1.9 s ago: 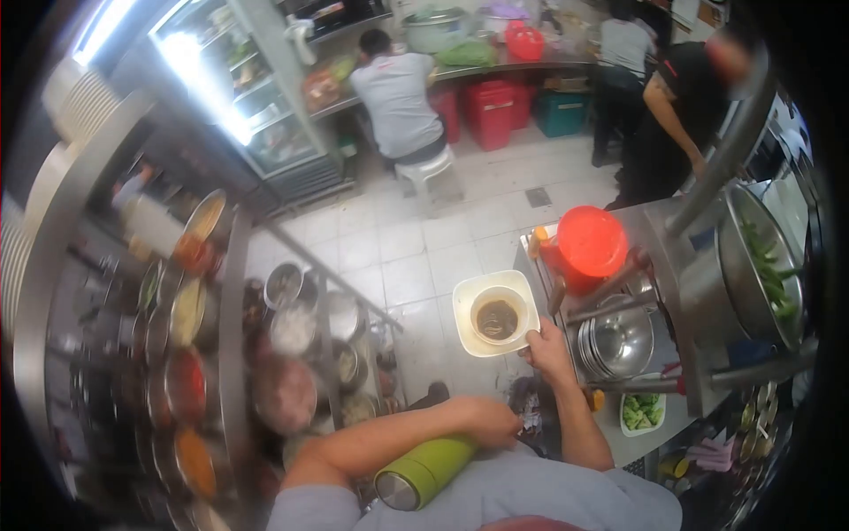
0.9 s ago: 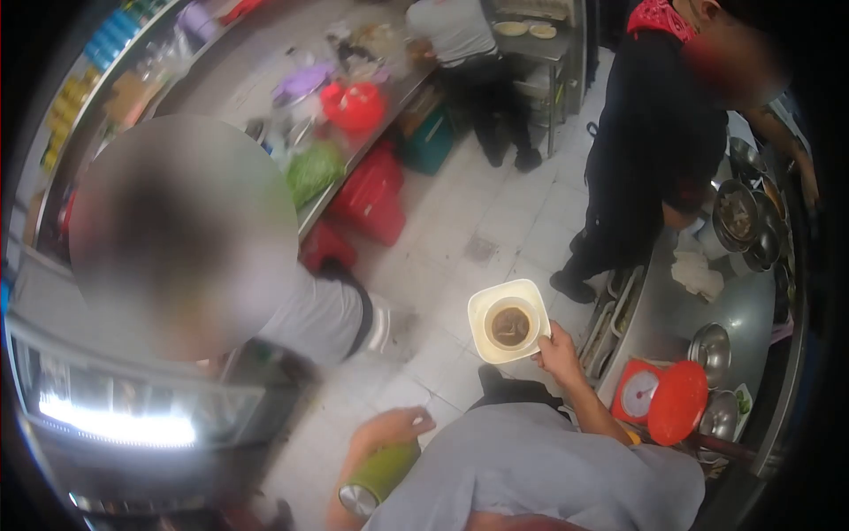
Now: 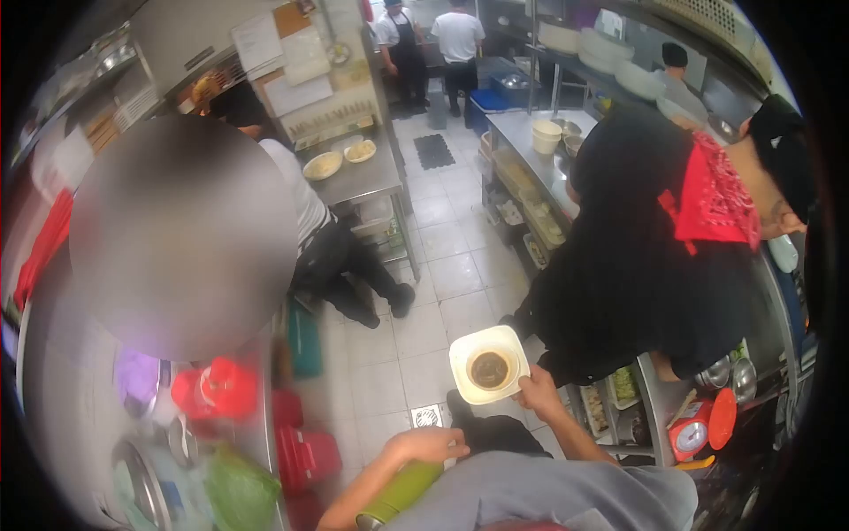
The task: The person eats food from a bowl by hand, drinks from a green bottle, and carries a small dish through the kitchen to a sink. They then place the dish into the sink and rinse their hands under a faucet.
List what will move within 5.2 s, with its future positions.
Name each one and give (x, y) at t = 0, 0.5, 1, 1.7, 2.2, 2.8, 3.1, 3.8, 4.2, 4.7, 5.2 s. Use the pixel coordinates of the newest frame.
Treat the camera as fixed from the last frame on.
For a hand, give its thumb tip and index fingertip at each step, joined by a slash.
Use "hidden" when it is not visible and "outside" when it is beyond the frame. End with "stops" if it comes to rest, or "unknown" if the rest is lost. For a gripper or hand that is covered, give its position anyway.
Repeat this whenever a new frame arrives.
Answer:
cream square dish with small sauce bowl: (490, 365) (454, 239) (453, 157) (457, 97) (466, 91) (459, 64) (457, 57) (455, 51) (454, 49) (450, 48) (446, 47)
green bottle with steel cap: (401, 493) (334, 352) (357, 176) (390, 119) (412, 90) (419, 65) (422, 61) (425, 49) (429, 44) (423, 50) (416, 46)
left hand: (467, 451)/(460, 447) (386, 322)/(390, 328) (420, 157)/(424, 159) (421, 118)/(417, 126) (441, 85)/(440, 91) (439, 64)/(437, 69) (441, 58)/(441, 62) (443, 48)/(444, 51) (445, 46)/(446, 48) (445, 47)/(442, 47) (441, 43)/(439, 45)
right hand: (523, 380)/(515, 369) (479, 252)/(473, 247) (467, 164)/(466, 164) (470, 100)/(467, 102) (474, 92)/(473, 94) (467, 65)/(465, 67) (464, 58)/(463, 59) (462, 52)/(461, 53) (460, 50)/(459, 52) (455, 48)/(454, 49) (450, 48)/(450, 50)

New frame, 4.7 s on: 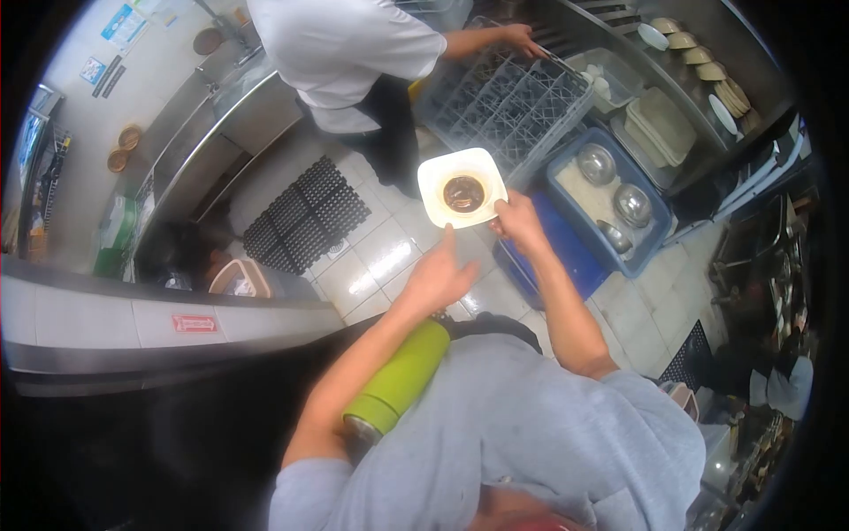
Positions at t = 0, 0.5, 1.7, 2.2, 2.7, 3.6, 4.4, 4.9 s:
cream square dish with small sauce bowl: (463, 190) (443, 196) (426, 205) (401, 207) (344, 198) (219, 160) (161, 175) (144, 189)
green bottle with steel cap: (397, 381) (339, 360) (333, 348) (321, 353) (314, 347) (233, 245) (165, 233) (148, 228)
left hand: (473, 263)/(437, 225) (456, 273)/(423, 222) (431, 280)/(419, 243) (390, 315)/(380, 313) (351, 280)/(352, 280) (240, 195)/(247, 206) (165, 212)/(175, 224) (154, 209)/(162, 219)
right hand: (498, 204)/(488, 199) (476, 215)/(467, 210) (461, 221)/(455, 220) (439, 219)/(434, 214) (381, 200)/(377, 198) (239, 149)/(239, 151) (167, 166)/(167, 168) (153, 185)/(154, 186)

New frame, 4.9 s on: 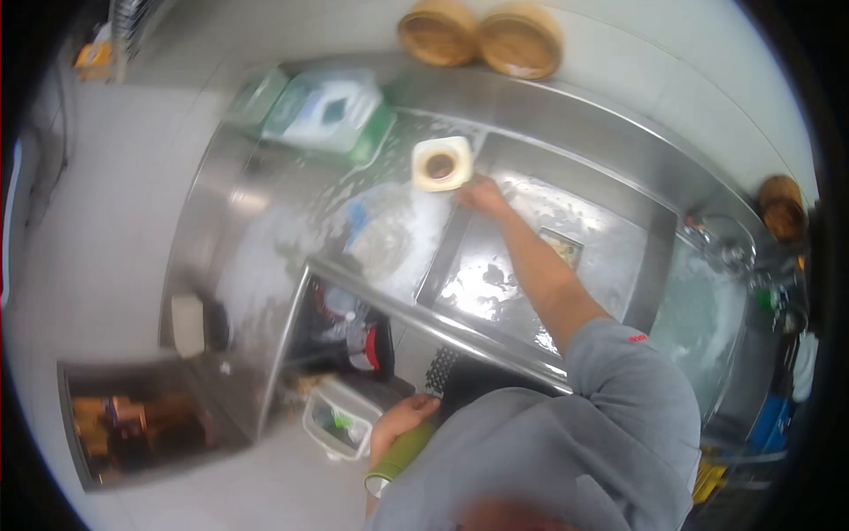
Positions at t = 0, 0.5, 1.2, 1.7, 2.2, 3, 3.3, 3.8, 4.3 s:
green bottle with steel cap: (401, 455) (413, 362) (461, 399) (465, 397) (452, 415) (443, 380) (417, 385) (412, 398) (437, 430)
left hand: (438, 402)/(431, 401) (487, 347)/(475, 336) (526, 355)/(508, 348) (511, 356)/(495, 355) (482, 373)/(474, 372) (477, 351)/(466, 347) (449, 359)/(441, 354) (442, 367)/(441, 362) (465, 397)/(460, 390)
right hand: (463, 185)/(461, 181) (763, 274)/(764, 270) (657, 226)/(658, 235) (657, 227)/(658, 226) (662, 221)/(666, 230) (627, 202)/(629, 215) (565, 198)/(568, 209) (549, 199)/(551, 208) (570, 203)/(569, 209)

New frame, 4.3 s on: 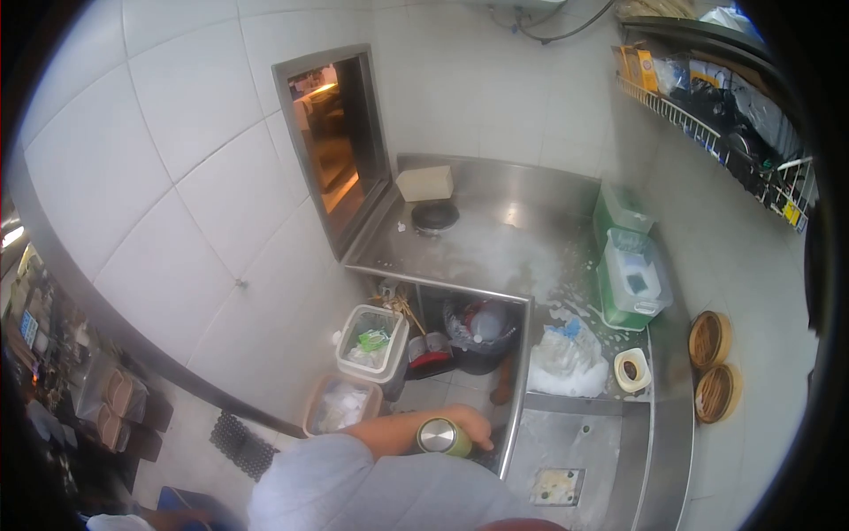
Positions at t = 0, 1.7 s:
green bottle with steel cap: (443, 438) outside
left hand: (488, 451)/(480, 446) outside
right hand: (622, 475)/(616, 477) outside

